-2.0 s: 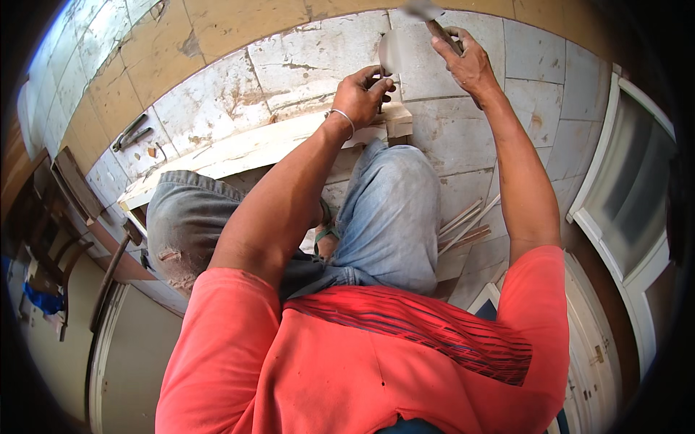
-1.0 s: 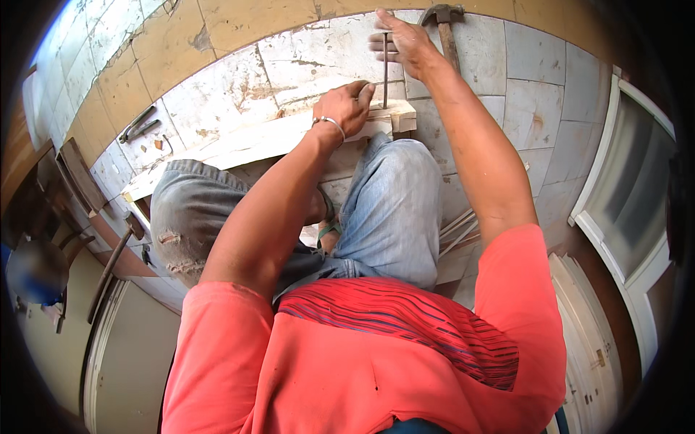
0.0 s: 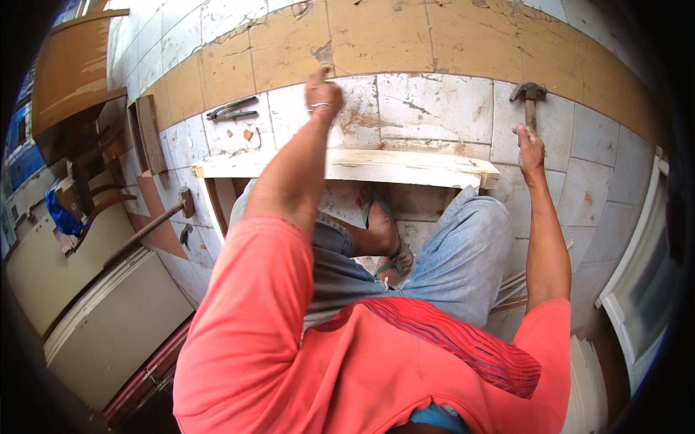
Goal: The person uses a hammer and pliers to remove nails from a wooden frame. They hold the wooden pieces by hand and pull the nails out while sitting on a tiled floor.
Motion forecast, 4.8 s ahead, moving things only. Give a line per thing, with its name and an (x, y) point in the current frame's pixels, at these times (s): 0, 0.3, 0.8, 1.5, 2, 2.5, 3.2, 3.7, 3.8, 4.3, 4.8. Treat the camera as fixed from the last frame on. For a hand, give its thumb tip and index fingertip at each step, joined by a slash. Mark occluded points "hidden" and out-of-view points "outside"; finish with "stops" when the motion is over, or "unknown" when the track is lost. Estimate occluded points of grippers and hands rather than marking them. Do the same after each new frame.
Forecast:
long-handled pincer pliers: (231, 110) (222, 114) (328, 77) (482, 130) (480, 131) (477, 133) (514, 122) (488, 126) (484, 131) (472, 132) (478, 131)
long metal nail punch: (509, 156) (521, 149) (525, 149) (527, 141) (529, 133) stops
left hand: (332, 86)/(332, 72) (254, 114)/(249, 91) (344, 60)/(341, 47) (476, 87)/(471, 85) (475, 101)/(470, 101) (472, 118)/(468, 114) (470, 114)/(462, 111) (485, 121)/(480, 111) (481, 126)/(477, 117) (469, 129)/(465, 120) (473, 128)/(470, 121)
right hand: (521, 126)/(516, 131) (531, 151)/(539, 147) (529, 131)/(528, 127) (514, 87)/(500, 98) (493, 84)/(480, 97) (484, 81)/(478, 93) (519, 76)/(530, 80) (513, 60)/(499, 75) (506, 65)/(496, 82) (452, 77)/(491, 72) (452, 84)/(501, 76)

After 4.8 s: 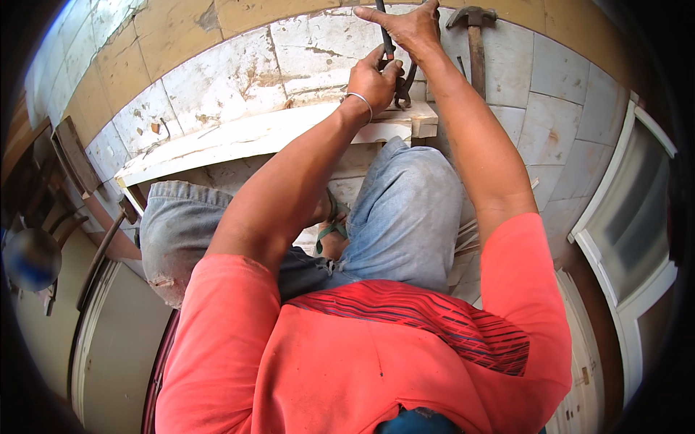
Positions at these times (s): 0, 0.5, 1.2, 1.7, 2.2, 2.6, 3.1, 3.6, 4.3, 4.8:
long-handled pincer pliers: (401, 67) (434, 62) (405, 67) (401, 69) (399, 72) (403, 64) (404, 70) (399, 72) (396, 75) (411, 73)
left hand: (397, 63)/(393, 55) (412, 66)/(403, 56) (397, 65)/(391, 61) (397, 68)/(389, 63) (394, 65)/(385, 59) (400, 58)/(397, 56) (397, 67)/(386, 43) (396, 68)/(388, 51) (391, 67)/(383, 57) (397, 68)/(388, 47)
right hand: (361, 14)/outside (420, 3)/(447, 8) outside/(423, 8) outside/(406, 8) (369, 21)/(413, 10) outside/(404, 5) outside/(427, 15) (365, 17)/(424, 1) (368, 26)/(413, 9) (381, 22)/(414, 16)

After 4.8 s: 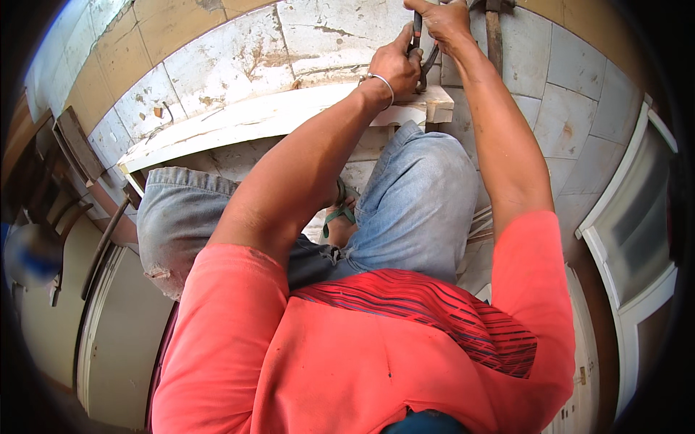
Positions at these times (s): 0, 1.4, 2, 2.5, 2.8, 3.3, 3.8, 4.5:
long-handled pincer pliers: (424, 54) (407, 55) (412, 52) (408, 51) (401, 51) (401, 12) (444, 24) (412, 8)
small reddish-brown wood piece: hidden hidden hidden hidden hidden (407, 47) (453, 54) (455, 59)
left hand: (408, 49)/(399, 27) (410, 56)/(396, 55) (410, 55)/(398, 50) (412, 59)/(398, 55) (406, 56)/(392, 52) (404, 33)/(389, 31) (358, 24)/(354, 28) (393, 41)/(389, 41)
right hand: (392, 1)/outside outside outside outside outside outside outside (475, 63)/(484, 52)

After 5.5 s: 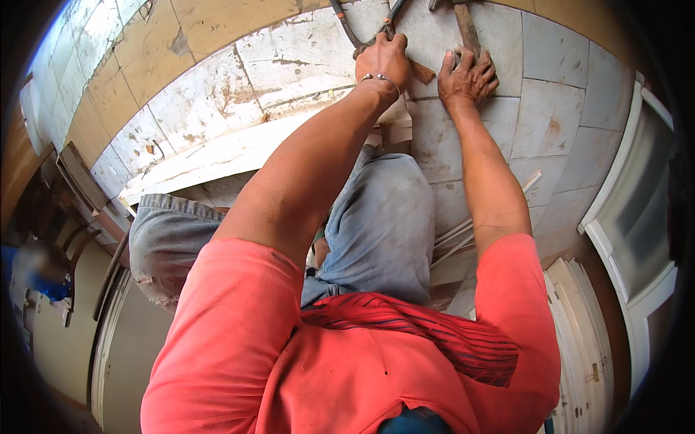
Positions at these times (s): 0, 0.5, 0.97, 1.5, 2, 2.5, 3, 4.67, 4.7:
claw hammer with wooden handle: (465, 24) (465, 24) (459, 18) (439, 15) (407, 1) outside (381, 6) (493, 116) (494, 117)
long metal nail punch: (366, 66) (336, 62) (321, 78) (333, 67) (334, 64) (335, 64) (338, 69) (356, 126) (352, 127)
left hand: (406, 60)/(395, 48) (336, 50)/(331, 39) (336, 64)/(328, 51) (352, 72)/(347, 59) (355, 72)/(351, 60) (357, 72)/(351, 62) (357, 74)/(353, 63) (446, 154)/(437, 153) (441, 144)/(434, 142)
right hand: (445, 55)/(458, 49) (442, 57)/(455, 50) (456, 57)/(459, 46) (441, 47)/(451, 33) (429, 29)/(443, 4) outside outside (476, 117)/(477, 123) (476, 117)/(477, 124)

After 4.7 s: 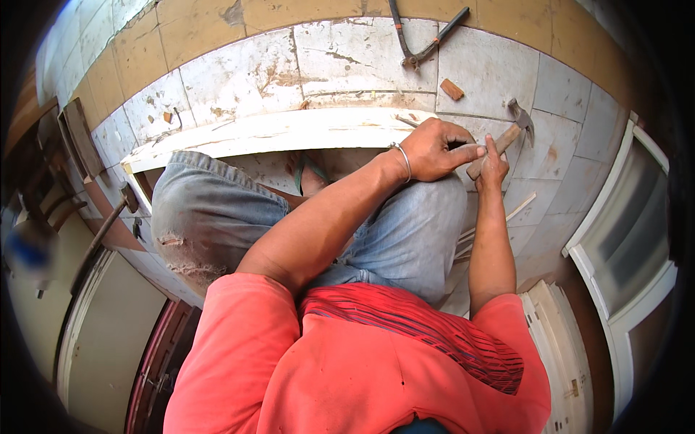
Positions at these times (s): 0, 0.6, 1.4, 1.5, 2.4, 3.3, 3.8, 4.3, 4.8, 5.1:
claw hammer with wooden handle: (507, 138) (503, 141) (524, 91) (518, 85) (501, 58) (452, 29) (513, 113) (479, 144) stops
long-handled pincer pliers: (419, 43) (419, 43) (419, 43) (419, 43) (419, 43) (419, 43) (419, 43) (419, 43) (413, 47) (445, 62)
long metal nail punch: (409, 123) (390, 90) (402, 85) (402, 85) (400, 85) (398, 86) hidden hidden hidden (394, 54)
left hand: (478, 149)/(468, 148) (384, 39)/(394, 31) (411, 50)/(411, 39) (411, 54)/(411, 43) (410, 56)/(413, 46) (409, 61)/(414, 61) (410, 48)/(419, 80) (435, 99)/(428, 123) (459, 150)/(436, 153) (410, 64)/(388, 67)
right hand: (490, 137)/(489, 143) (480, 143)/(479, 149) (490, 107)/(494, 115) (485, 100)/(490, 108) (480, 76)/(493, 71) (484, 37)/(500, 38) (493, 123)/(511, 118) (480, 68)/(502, 59) (394, 18)/outside (431, 25)/(454, 24)

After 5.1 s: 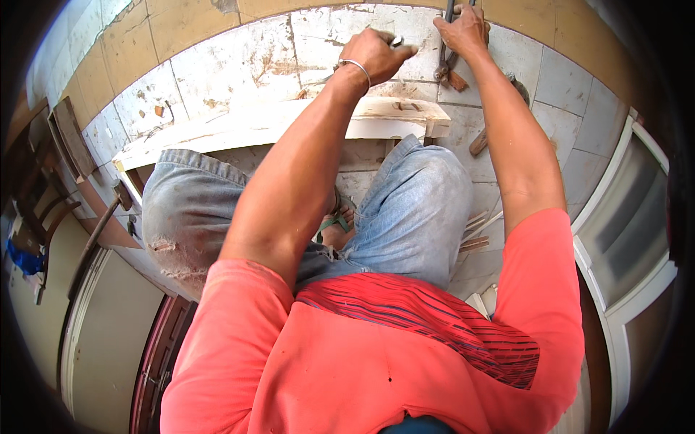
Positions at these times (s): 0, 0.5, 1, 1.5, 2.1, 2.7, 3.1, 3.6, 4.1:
long-handled pincer pliers: (448, 52) (452, 60) (408, 65) (401, 69) (450, 31) (407, 69) (398, 69) (398, 67) (445, 33)
long metal nail punch: (396, 42) (387, 53) (389, 63) (387, 70) (366, 45) (386, 67) (379, 72) (378, 73) (357, 54)
left hand: (414, 52)/(390, 56) (409, 65)/(400, 65) (402, 76)/(392, 75) (406, 82)/(393, 79) (392, 57)/(378, 58) (398, 77)/(390, 76) (390, 79)/(382, 78) (392, 83)/(381, 80) (384, 67)/(364, 59)
right hand: (434, 14)/(457, 14) (466, 14)/(452, 29) (427, 3)/(429, 30) (417, 2)/(399, 13) outside (430, 5)/(400, 8) outside/(378, 6) outside/(386, 19) outside

